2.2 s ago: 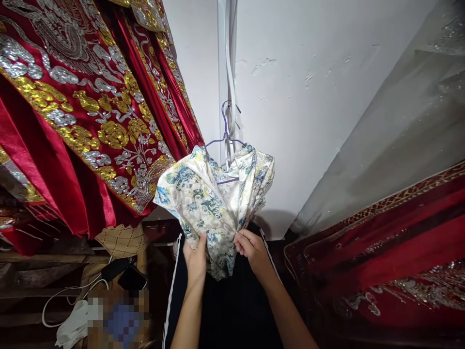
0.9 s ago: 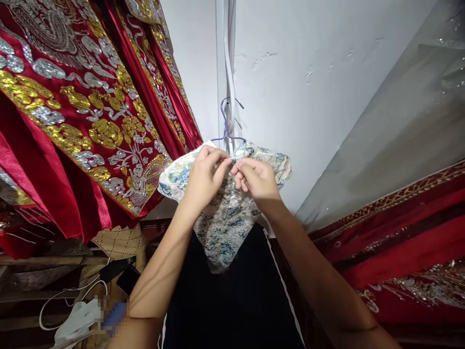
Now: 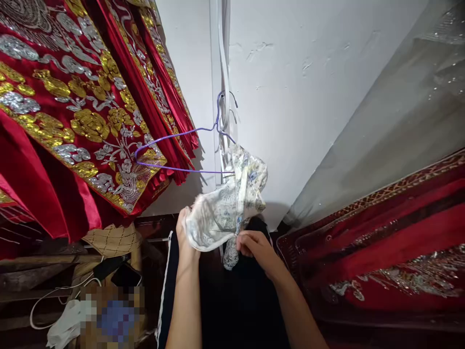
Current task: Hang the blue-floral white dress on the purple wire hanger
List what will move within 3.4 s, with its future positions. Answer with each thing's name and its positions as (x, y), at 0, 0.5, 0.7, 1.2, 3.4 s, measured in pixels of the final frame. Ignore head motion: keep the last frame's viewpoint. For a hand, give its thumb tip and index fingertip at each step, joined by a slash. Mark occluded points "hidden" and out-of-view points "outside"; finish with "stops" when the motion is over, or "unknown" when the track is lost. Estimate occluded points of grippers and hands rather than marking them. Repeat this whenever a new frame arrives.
blue-floral white dress: (229, 204) (221, 242) (228, 241) (229, 216) (230, 198)
left hand: (192, 210)/(194, 208) (211, 228)/(211, 212) (217, 242)/(214, 211) (197, 234)/(190, 229) (182, 153)/(181, 164)
right hand: (237, 233)/(239, 249) (217, 237)/(214, 226) (225, 230)/(226, 231) (250, 166)/(247, 169) (306, 146)/(273, 161)

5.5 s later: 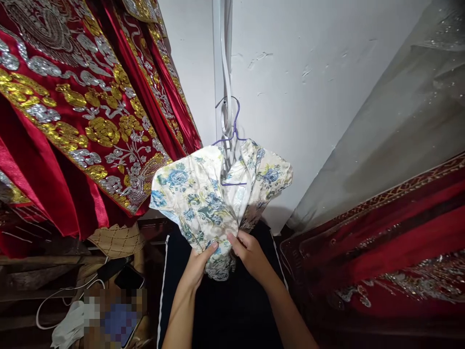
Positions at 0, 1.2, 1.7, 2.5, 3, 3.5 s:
blue-floral white dress: (218, 204) (233, 207) (232, 195) (236, 240) (243, 241) (223, 223)
left hand: (218, 243)/(212, 226) (234, 190)/(236, 181) (188, 142)/(189, 144) (222, 213)/(224, 216) (230, 233)/(231, 238) (185, 232)/(175, 241)
right hand: (229, 251)/(220, 249) (243, 167)/(239, 176) (243, 188)/(242, 198) (248, 218)/(234, 231) (241, 216)/(240, 213) (245, 181)/(241, 178)

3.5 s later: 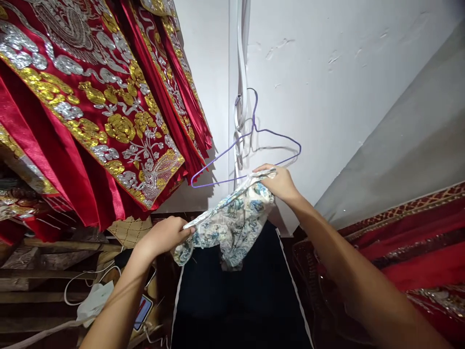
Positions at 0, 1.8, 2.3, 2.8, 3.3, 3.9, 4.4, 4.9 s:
blue-floral white dress: (234, 221) (301, 243) (191, 256) (191, 240) (233, 196) (218, 197) (222, 201) (230, 192)
purple wire hanger: (251, 145) (250, 152) (197, 179) (198, 169) (244, 123) (235, 142) stops
left hand: (196, 228)/(186, 236) (235, 153)/(242, 150) (222, 159)/(193, 188) (198, 135)/(195, 169) (176, 191)/(198, 190) (222, 228)/(216, 215) (221, 232)/(192, 218) (235, 237)/(241, 240)
right hand: (258, 179)/(253, 175) (284, 175)/(271, 197) (244, 208)/(241, 152) (233, 206)/(221, 165) (257, 155)/(261, 134) (251, 221)/(247, 228) (240, 235)/(241, 247) (245, 193)/(243, 203)

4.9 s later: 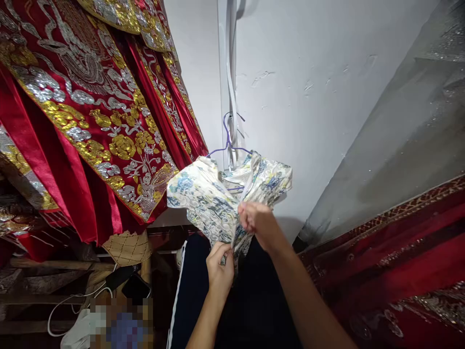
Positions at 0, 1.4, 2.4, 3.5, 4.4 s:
blue-floral white dress: (225, 204) (236, 201) (237, 273) (228, 219) (232, 226)
left hand: (231, 249)/(237, 251) (187, 217)/(189, 218) (236, 242)/(236, 242) (196, 190)/(191, 196) (197, 196)/(196, 198)
right hand: (238, 204)/(238, 214) (239, 236)/(240, 249) (245, 271)/(235, 254) (259, 191)/(252, 193) (259, 197)/(252, 195)

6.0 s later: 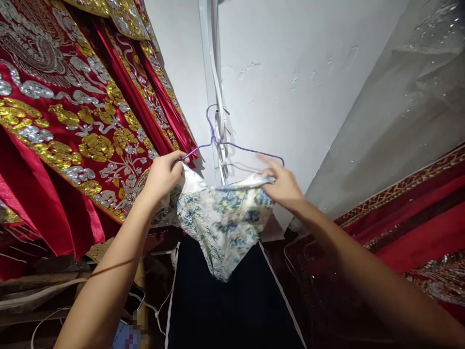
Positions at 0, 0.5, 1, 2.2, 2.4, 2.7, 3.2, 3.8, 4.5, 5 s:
blue-floral white dress: (222, 218) (248, 196) (231, 202) (218, 199) (218, 200) (220, 210) (216, 213) (227, 198) (233, 206) (226, 201)
purple wire hanger: (219, 153) (222, 146) (219, 147) (236, 133) (222, 149) (229, 152) stops
left hand: (181, 165)/(193, 160) (185, 156)/(181, 166) (188, 165)/(191, 170) (180, 201)/(194, 198) (208, 227)/(201, 213) (218, 245)/(209, 228) (206, 241)/(190, 231) (235, 235)/(238, 239) (234, 169)/(237, 169) (165, 204)/(166, 208)
right hand: (260, 185)/(252, 161) (282, 149)/(275, 161) unknown

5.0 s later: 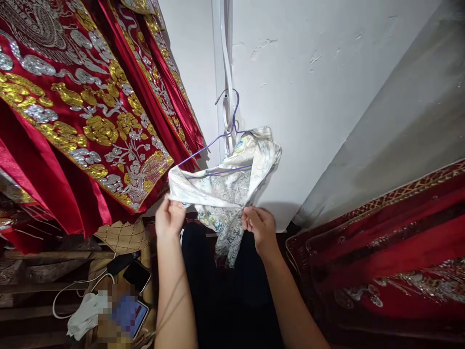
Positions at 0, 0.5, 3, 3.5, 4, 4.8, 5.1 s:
blue-floral white dress: (231, 192) (236, 235) hidden (179, 248) (221, 195) (212, 196) (213, 193)
purple wire hanger: (227, 143) (227, 143) (230, 159) (187, 174) (227, 127) (223, 141) (223, 141)
left hand: (169, 193)/(171, 196) (207, 213)/(213, 218) (235, 157)/(236, 159) (188, 140)/(182, 181) unknown
right hand: (244, 209)/(242, 222) (233, 230)/(233, 242) unknown

